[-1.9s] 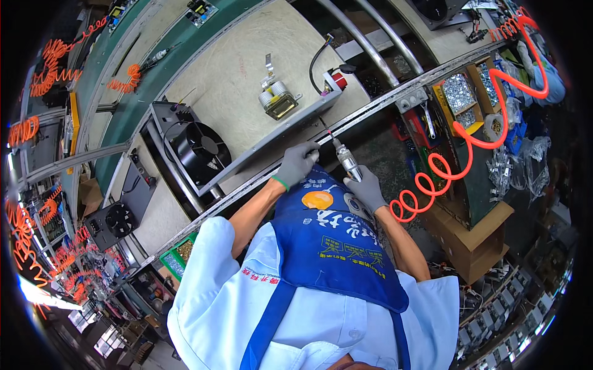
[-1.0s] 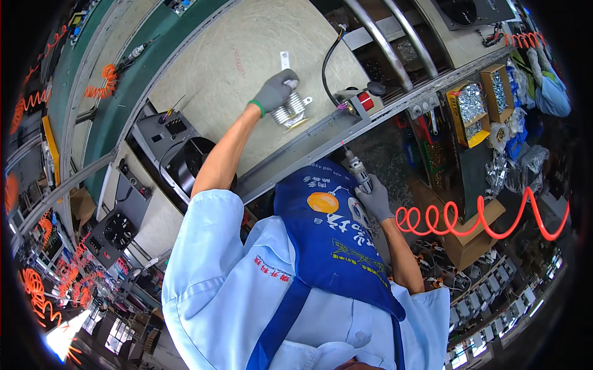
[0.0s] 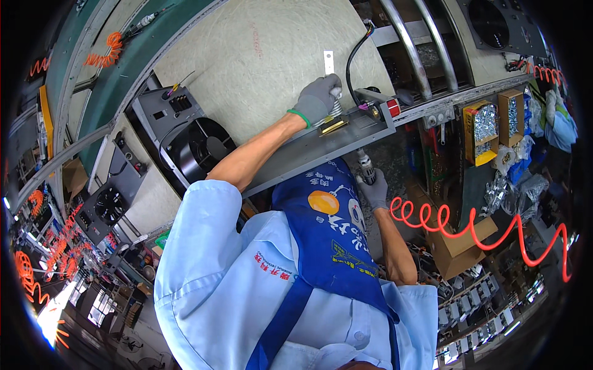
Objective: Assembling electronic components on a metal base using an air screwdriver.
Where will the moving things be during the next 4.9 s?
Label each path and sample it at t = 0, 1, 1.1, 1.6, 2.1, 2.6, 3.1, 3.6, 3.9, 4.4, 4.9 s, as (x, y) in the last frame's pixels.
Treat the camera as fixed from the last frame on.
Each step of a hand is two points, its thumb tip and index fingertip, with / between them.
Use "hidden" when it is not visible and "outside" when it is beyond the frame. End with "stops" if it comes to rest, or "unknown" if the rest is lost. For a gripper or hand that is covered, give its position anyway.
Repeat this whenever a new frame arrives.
silver air screwdriver: (367, 168) (365, 170) (366, 169) (363, 170) (364, 168) (367, 172) (369, 173) (370, 173) (370, 171) (369, 178) (375, 191)
left hand: (337, 90)/(337, 88) (342, 117)/(340, 113) (342, 118)/(339, 119) (336, 128)/(337, 126) (338, 82)/(320, 77) (346, 85)/(325, 89) (344, 79)/(332, 81) (344, 79)/(330, 78) (340, 77)/(329, 78) (363, 163)/(361, 149) (317, 120)/(317, 112)
right hand: (359, 178)/(370, 173) (358, 182)/(367, 179) (358, 183)/(367, 179) (357, 182)/(365, 180) (358, 180)/(368, 177) (360, 184)/(369, 181) (360, 184)/(367, 182) (363, 184)/(369, 182) (362, 182)/(370, 181) (361, 189)/(370, 187) (367, 208)/(374, 205)

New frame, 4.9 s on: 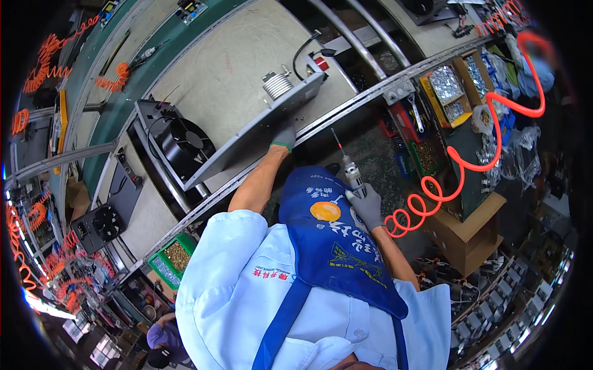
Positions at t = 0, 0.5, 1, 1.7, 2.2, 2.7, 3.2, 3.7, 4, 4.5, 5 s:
silver air screwdriver: (353, 176) (351, 182) (349, 184) (341, 173) (342, 169) (329, 163) (325, 164) (333, 173) (333, 175) (336, 168) (322, 163)
left hand: (290, 126)/(290, 120) (313, 128)/(319, 129) (317, 135)/(323, 135) (309, 125)/(313, 126) (309, 124)/(306, 122) (308, 126)/(306, 125) (274, 134)/(277, 124) (290, 118)/(292, 117) (289, 123)/(294, 117) (281, 123)/(295, 115) (280, 120)/(288, 115)
right hand: (349, 194)/(357, 192) (348, 200)/(356, 196) (346, 202)/(353, 199) (339, 190)/(346, 188) (337, 185)/(345, 184) (328, 182)/(338, 176) (323, 183)/(332, 177) (326, 188)/(335, 187) (325, 187)/(336, 187) (331, 184)/(343, 183) (318, 177)/(330, 176)

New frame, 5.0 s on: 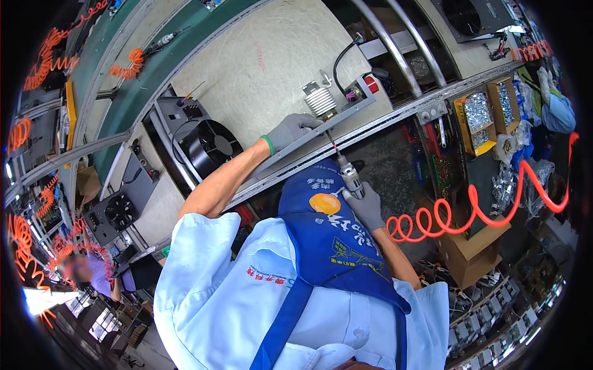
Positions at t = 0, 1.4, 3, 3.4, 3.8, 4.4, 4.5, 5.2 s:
silver air screwdriver: (350, 178) (380, 188) (368, 169) (366, 166) (362, 164) stops
left hand: (314, 133)/(322, 127) (348, 136)/(350, 136) (325, 124)/(324, 116) (333, 136)/(331, 129) (318, 97)/(321, 91) (325, 98)/(319, 95) (325, 97)/(319, 95) (339, 96)/(333, 102)
right hand: (345, 192)/(356, 191) (374, 205)/(383, 201) (366, 188)/(373, 183) (363, 184)/(371, 180) (357, 183)/(366, 178) (355, 180)/(364, 175) stops

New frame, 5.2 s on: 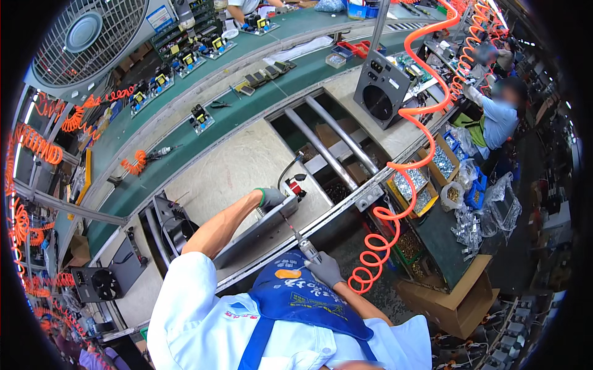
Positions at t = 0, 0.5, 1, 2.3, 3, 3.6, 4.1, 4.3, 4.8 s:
silver air screwdriver: (309, 252) (323, 259) (328, 266) (327, 278) (319, 266) (301, 260) stops
left hand: (288, 203)/(285, 209) (288, 232)/(285, 230) (276, 236)/(276, 234) (299, 243)/(302, 246) (286, 234)/(282, 228) (273, 251)/(274, 246) (252, 222)/(254, 221) (267, 229)/(268, 232) (277, 230)/(274, 235)
right hand: (306, 263)/(317, 261) (320, 274)/(328, 271) (326, 280)/(334, 276) (327, 291)/(336, 288) (316, 279)/(325, 277) (300, 273)/(311, 271) stops

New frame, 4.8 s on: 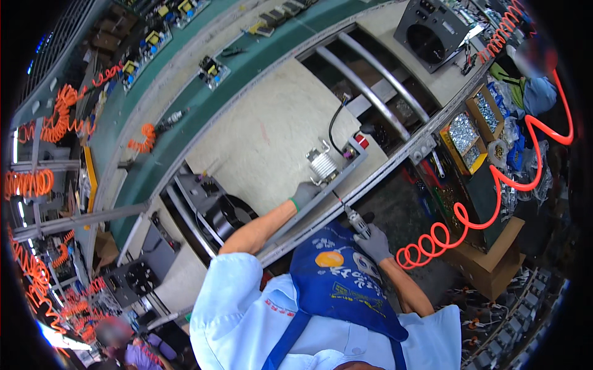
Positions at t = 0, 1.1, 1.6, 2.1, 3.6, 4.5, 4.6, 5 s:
silver air screwdriver: (359, 224) (359, 221) (379, 227) hidden hidden hidden hidden hidden
left hand: (323, 188)/(319, 192) (326, 187)/(327, 190) (317, 191)/(317, 191) (311, 204)/(297, 210) (275, 175)/(256, 179) (388, 240)/(381, 244) (398, 234)/(391, 237) (448, 200)/(446, 200)
right hand: (355, 237)/(366, 231) (356, 235)/(367, 231) (381, 241)/(389, 235) (417, 178)/(422, 176) (416, 274)/(414, 275) (440, 282)/(436, 283) (439, 286)/(436, 288) (508, 303)/(510, 299)

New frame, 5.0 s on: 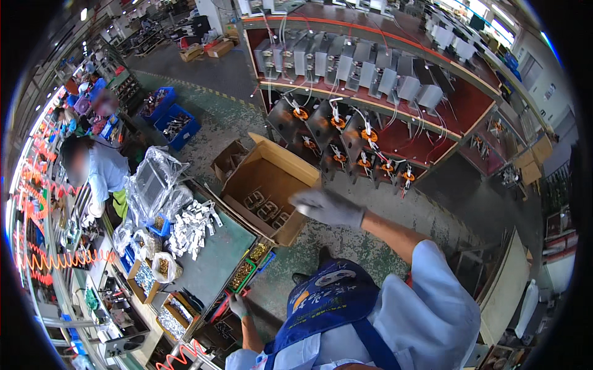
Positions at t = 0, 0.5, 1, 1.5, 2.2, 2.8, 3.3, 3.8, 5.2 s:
left hand: (236, 294)/(238, 293) (248, 229)/(245, 226) (289, 143)/(285, 140) (276, 47)/(270, 43) (278, 20)/(274, 18) (288, 0)/(277, 2) outside/(230, 1) outside (332, 29)/(336, 26)
right hand: (302, 213)/(296, 205) (332, 192)/(324, 170) (441, 69)/(436, 58) outside outside outside outside outside (479, 39)/(483, 41)

